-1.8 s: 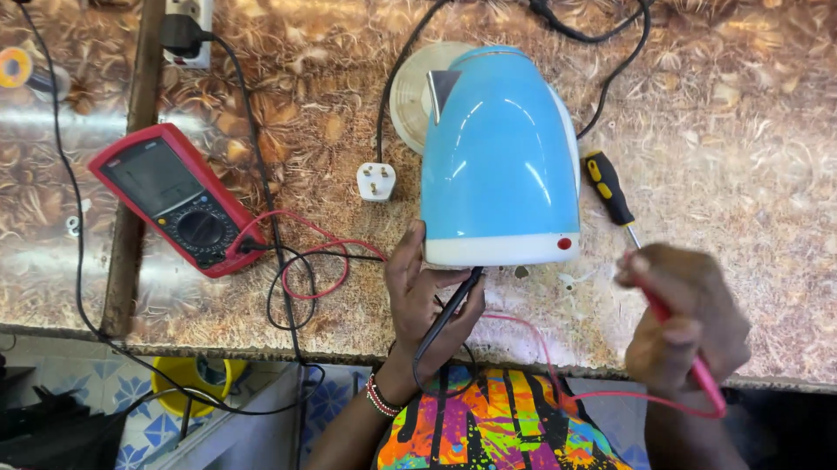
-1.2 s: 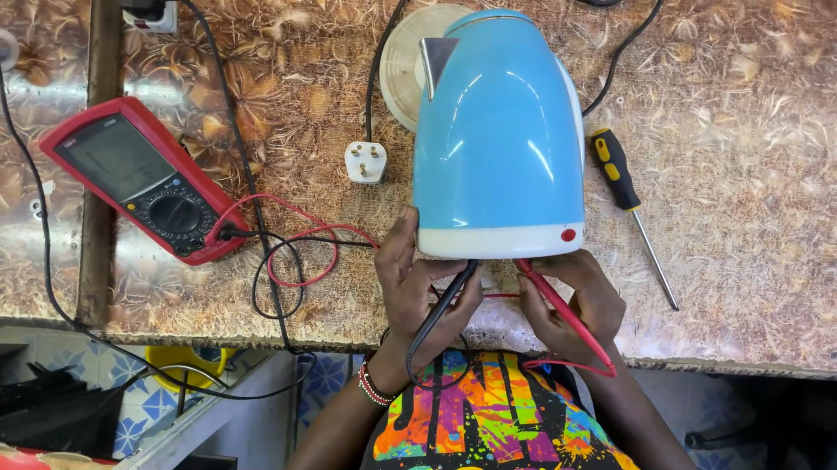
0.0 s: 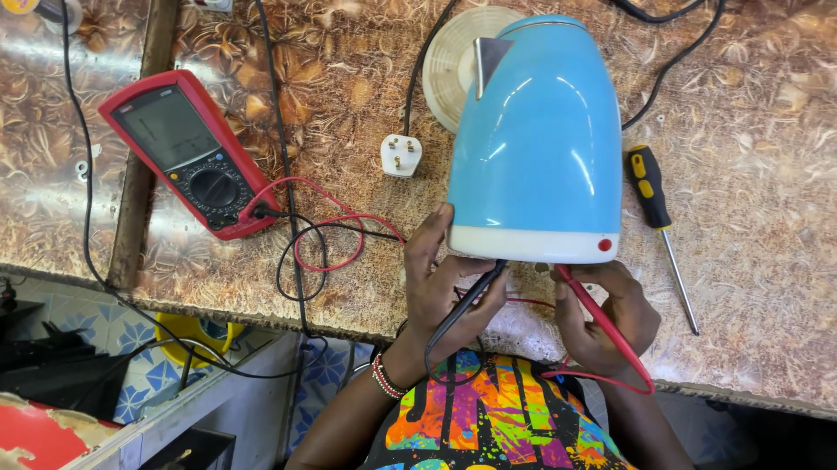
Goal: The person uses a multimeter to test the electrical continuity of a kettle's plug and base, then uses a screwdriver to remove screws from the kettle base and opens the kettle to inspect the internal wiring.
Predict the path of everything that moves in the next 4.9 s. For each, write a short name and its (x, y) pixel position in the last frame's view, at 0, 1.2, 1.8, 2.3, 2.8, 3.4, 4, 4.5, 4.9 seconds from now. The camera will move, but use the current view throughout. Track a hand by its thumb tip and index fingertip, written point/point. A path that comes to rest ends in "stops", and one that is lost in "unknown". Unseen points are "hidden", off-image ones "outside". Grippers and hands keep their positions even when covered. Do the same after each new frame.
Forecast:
blue and white electric kettle: (536, 146) (552, 163) (604, 272) (628, 280) (717, 316) (706, 311) (703, 302) (707, 285) (701, 290)
black and yellow screwdriver: (660, 225) outside (806, 300) (749, 176) outside hidden hidden hidden hidden
red multimeter probe: (602, 320) outside stops
black multimeter probe: (466, 303) (376, 361) stops
left hand: (498, 278)/(483, 272) (539, 60)/(527, 11) (489, 189)/(484, 160) (594, 383)/(509, 192) (698, 412)/(675, 233) (695, 408)/(658, 237) (696, 398)/(661, 219) (677, 353)/(667, 171) (621, 331)/(671, 178)
right hand: (567, 283)/(582, 279) outside (705, 288)/(735, 232) (620, 183)/(658, 119) outside unknown

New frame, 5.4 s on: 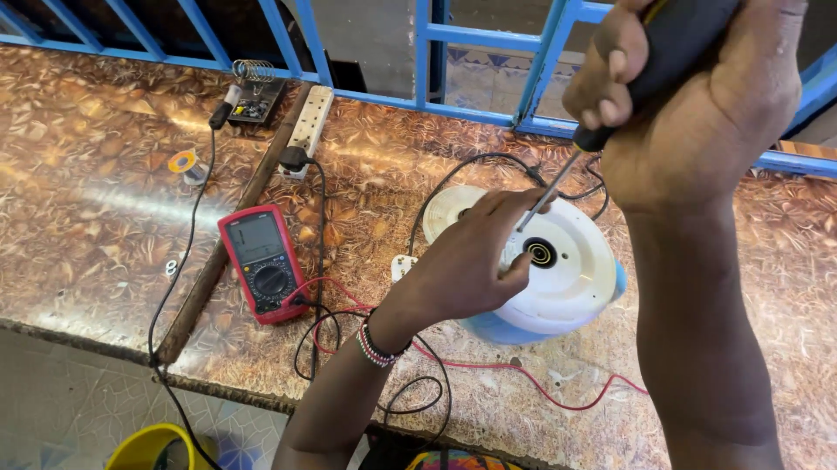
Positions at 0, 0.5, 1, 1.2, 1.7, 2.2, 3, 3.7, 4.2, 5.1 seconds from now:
blue and white electric kettle: (541, 270) (538, 256) (535, 264) (546, 274) (548, 275) (552, 278) (545, 275) (558, 280) (561, 279) (580, 289)
black and yellow screwdriver: (604, 124) (637, 104) (639, 160) (652, 175) (673, 182) (653, 173) (691, 182) (696, 183) (709, 170) (700, 159)
left hand: (527, 258)/(545, 203) (549, 193)/(556, 203) (536, 247)/(564, 242) (543, 261)/(570, 254) (565, 268)/(561, 252) (574, 271)/(547, 259) (563, 280)/(557, 257) (525, 271)/(553, 268) (545, 281)/(556, 270) (553, 294)/(562, 297)
right hand: outside/(630, 37) outside/(697, 16) outside/(702, 46) outside/(682, 66) outside/(644, 74) (560, 253)/(564, 233) (576, 242)/(580, 245) (593, 246)/(571, 263) (604, 230)/(574, 250) (615, 210)/(600, 224)

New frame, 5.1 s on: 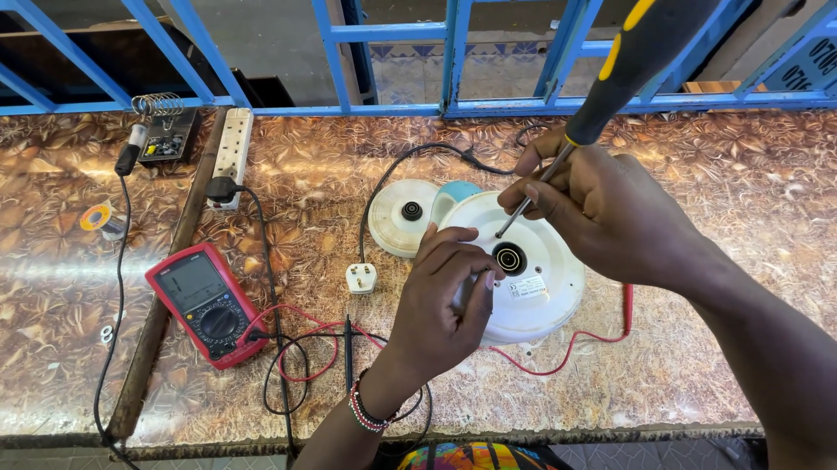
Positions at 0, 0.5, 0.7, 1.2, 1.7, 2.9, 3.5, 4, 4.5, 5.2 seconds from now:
blue and white electric kettle: (511, 266) (517, 271) (520, 278) (521, 294) (518, 279) (519, 273) (517, 271) (508, 263) (510, 262) (498, 258)
black and yellow screwdriver: (590, 120) (589, 123) (571, 119) (607, 120) (617, 128) (581, 99) (584, 105) (594, 107) (575, 92) (574, 100)
left hand: (487, 277)/(498, 277) (497, 226)/(492, 239) (513, 235)/(493, 224) (525, 252)/(494, 232) (523, 239)/(495, 223) (528, 222)/(501, 215) (524, 223)/(497, 216) (518, 214)/(488, 206) (515, 212)/(491, 209) (488, 211)/(480, 208)
right hand: (526, 184)/(518, 199) (533, 194)/(525, 199) (532, 201)/(523, 193) (587, 160)/(558, 102) outside/(659, 27) outside/(617, 4) outside/(623, 13) outside/(620, 34) outside outside

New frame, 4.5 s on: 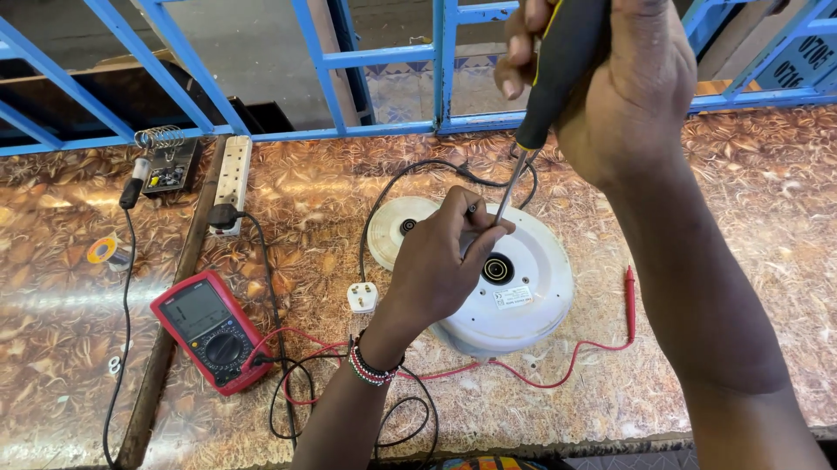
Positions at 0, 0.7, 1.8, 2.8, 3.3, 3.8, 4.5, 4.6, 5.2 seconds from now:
blue and white electric kettle: (500, 278) (488, 274) (482, 282) (473, 272) (477, 275) (494, 289) (515, 304) (513, 305) (510, 285)
black and yellow screwdriver: (539, 120) (534, 131) (503, 140) (577, 155) (554, 158) (531, 127) (555, 133) (563, 134) (589, 141)
left hand: (502, 229)/(478, 226) (476, 229)/(468, 227) (475, 237)/(461, 237) (473, 228)/(437, 227) (476, 236)/(437, 235) (485, 243)/(448, 248) (514, 261)/(469, 252) (515, 263)/(469, 251) (475, 246)/(469, 235)
right hand: outside/(542, 13) outside/(541, 36) outside/(513, 32) (478, 208)/(500, 199) (479, 212)/(481, 207) (477, 211)/(494, 211) (509, 216)/(498, 222) (511, 214)/(501, 221) (520, 202)/(516, 217)

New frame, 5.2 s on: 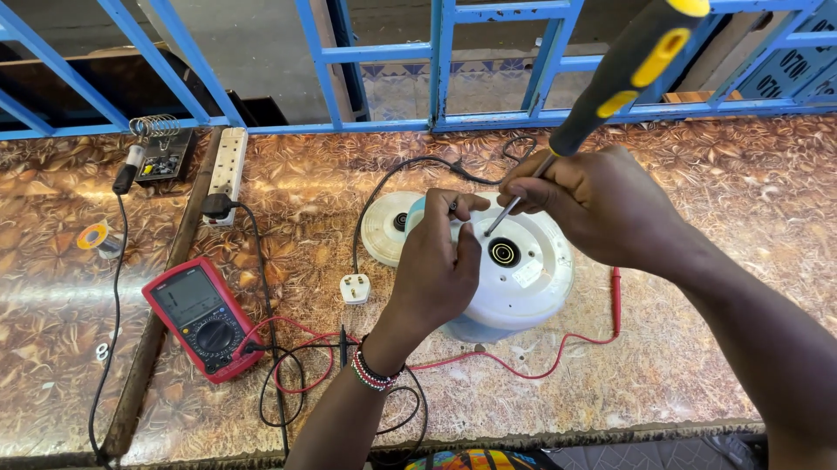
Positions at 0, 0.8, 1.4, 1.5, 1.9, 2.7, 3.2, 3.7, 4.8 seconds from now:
black and yellow screwdriver: (579, 127) (575, 133) (581, 139) (579, 136) (588, 133) (584, 137) (577, 133) (610, 127) (624, 143)
left hand: (469, 228)/(464, 218) (461, 250)/(462, 222) (464, 257)/(457, 220) (465, 258)/(457, 222) (469, 260)/(461, 221) (464, 258)/(457, 224) (461, 259)/(456, 225) (470, 255)/(454, 224) (465, 243)/(452, 238)
right hand: (513, 185)/(509, 201) (498, 195)/(504, 210) (500, 200)/(514, 230) (505, 198)/(510, 229) (511, 197)/(497, 220) (512, 201)/(490, 222) (499, 204)/(498, 228) (515, 191)/(482, 199) (509, 191)/(467, 196)

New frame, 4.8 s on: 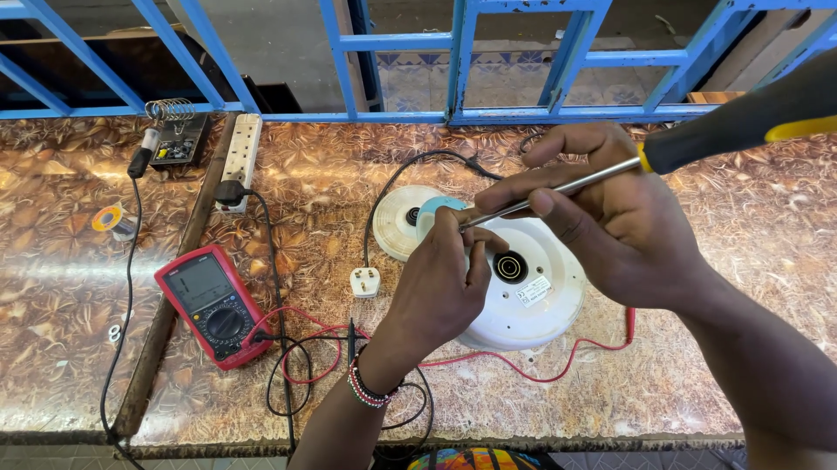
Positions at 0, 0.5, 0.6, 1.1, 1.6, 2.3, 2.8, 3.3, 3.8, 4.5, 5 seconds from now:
black and yellow screwdriver: (667, 151) (715, 104) (745, 124) (721, 183) (684, 179) (666, 159) (664, 160) (680, 208) (694, 160) (640, 149) (667, 173)
left hand: (483, 245)/(469, 239) (482, 233)/(487, 238) (482, 232)/(493, 241) (480, 236)/(494, 243) (474, 238)/(489, 243) (483, 246)/(496, 246) (492, 257)/(501, 253) (497, 259)/(506, 259) (490, 254)/(501, 250) (460, 245)/(478, 243) (462, 242)/(480, 241)
right hand: (538, 196)/(491, 199) (738, 98)/(678, 94) (784, 94)/(703, 101) outside/(791, 88) (836, 79)/(773, 50) (732, 33)/(730, 29) (712, 36)/(701, 110) (746, 167)/(737, 206) (803, 149)/(754, 96) (772, 33)/(673, 86) (765, 79)/(716, 97)

